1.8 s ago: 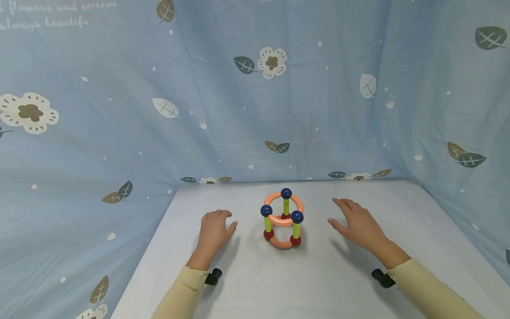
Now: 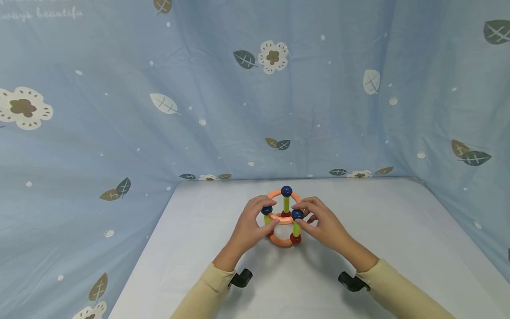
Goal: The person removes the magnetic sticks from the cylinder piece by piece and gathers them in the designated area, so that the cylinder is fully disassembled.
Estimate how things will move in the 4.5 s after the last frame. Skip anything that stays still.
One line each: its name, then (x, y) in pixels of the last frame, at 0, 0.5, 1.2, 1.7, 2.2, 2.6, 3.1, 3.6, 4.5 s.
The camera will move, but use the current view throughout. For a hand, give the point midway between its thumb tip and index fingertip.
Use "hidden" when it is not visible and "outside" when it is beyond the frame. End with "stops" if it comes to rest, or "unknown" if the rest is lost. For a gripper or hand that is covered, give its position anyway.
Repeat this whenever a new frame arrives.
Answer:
left hand: (276, 214) (284, 224) (283, 225) (280, 226) (280, 226) (282, 223) (279, 218) (266, 210) (261, 229)
right hand: (293, 218) (292, 219) (292, 218) (291, 218) (291, 218) (292, 217) (293, 218) (301, 218) (302, 235)

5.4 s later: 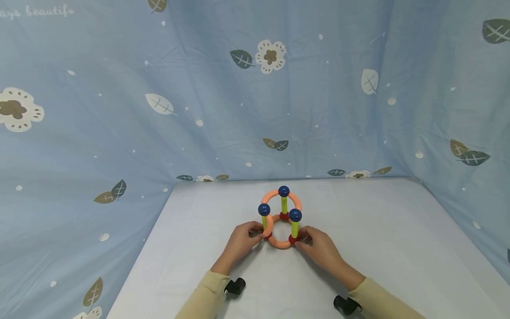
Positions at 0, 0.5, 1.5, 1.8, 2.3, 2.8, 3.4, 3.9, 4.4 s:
curved orange magnetic stick: (269, 225) (277, 228) (294, 231) stops
curved orange magnetic stick: (269, 196) (265, 200) (266, 213) (268, 217) stops
blue magnetic ball: (264, 209) (268, 215) (281, 222) (285, 224) stops
straight lime-green magnetic stick: (265, 222) (269, 228) (282, 235) (285, 238) stops
left hand: (263, 234) (267, 240) (278, 247) (280, 248) (281, 249) (274, 244) (258, 226) (255, 213) (280, 222)
right hand: (295, 243) (300, 235) (300, 225) (299, 223) (299, 223) (302, 225) (300, 226) (297, 226) (292, 227)

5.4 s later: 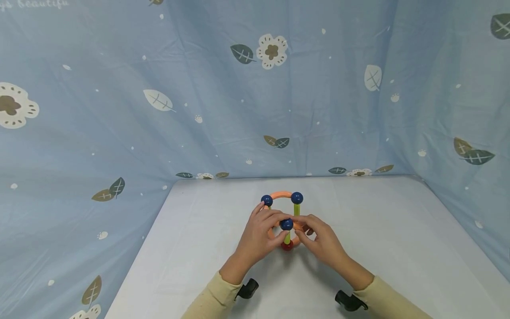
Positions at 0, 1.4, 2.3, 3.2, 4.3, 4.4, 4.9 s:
curved orange magnetic stick: (299, 228) (340, 224) (344, 223) (342, 223) (347, 225) stops
left hand: (288, 226) (289, 227) (289, 227) (275, 219) (259, 224) (260, 224) (261, 220)
right hand: (293, 228) (335, 225) (340, 225) (338, 221) (310, 234) (306, 234) (294, 228)

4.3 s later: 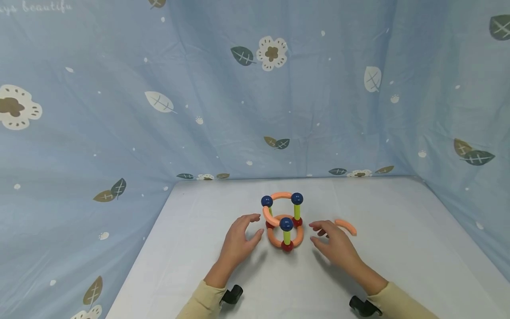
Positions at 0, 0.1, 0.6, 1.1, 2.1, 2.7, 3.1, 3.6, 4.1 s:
left hand: (260, 225) (260, 225) (261, 221) (273, 225) (278, 226) stops
right hand: (310, 235) (307, 235) (294, 229) (282, 229) stops

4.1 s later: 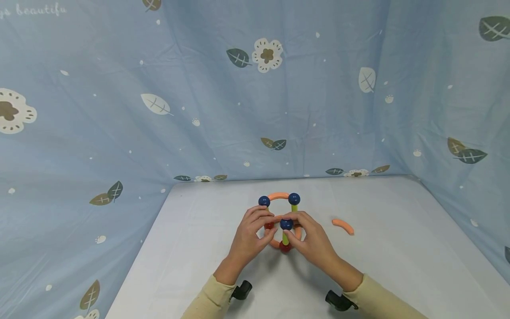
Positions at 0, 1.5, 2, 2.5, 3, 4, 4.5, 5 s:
curved orange magnetic stick: (269, 224) (262, 216) stops
blue magnetic ball: (287, 224) (284, 224) (283, 224) (286, 222) (300, 223) (321, 198) (315, 197) (316, 197)
left hand: (276, 226) (283, 234) stops
right hand: (282, 228) (279, 227) (279, 226) (282, 226) (297, 226) (319, 200) (314, 198) (315, 198)

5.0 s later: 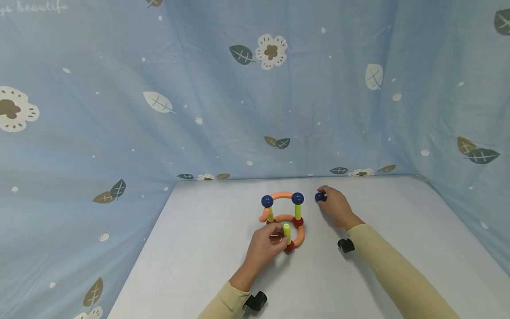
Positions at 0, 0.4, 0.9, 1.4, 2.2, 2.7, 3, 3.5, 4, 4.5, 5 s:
right hand: (319, 198) (319, 198) (320, 200) (322, 206) (311, 232) (294, 246) (289, 248) stops

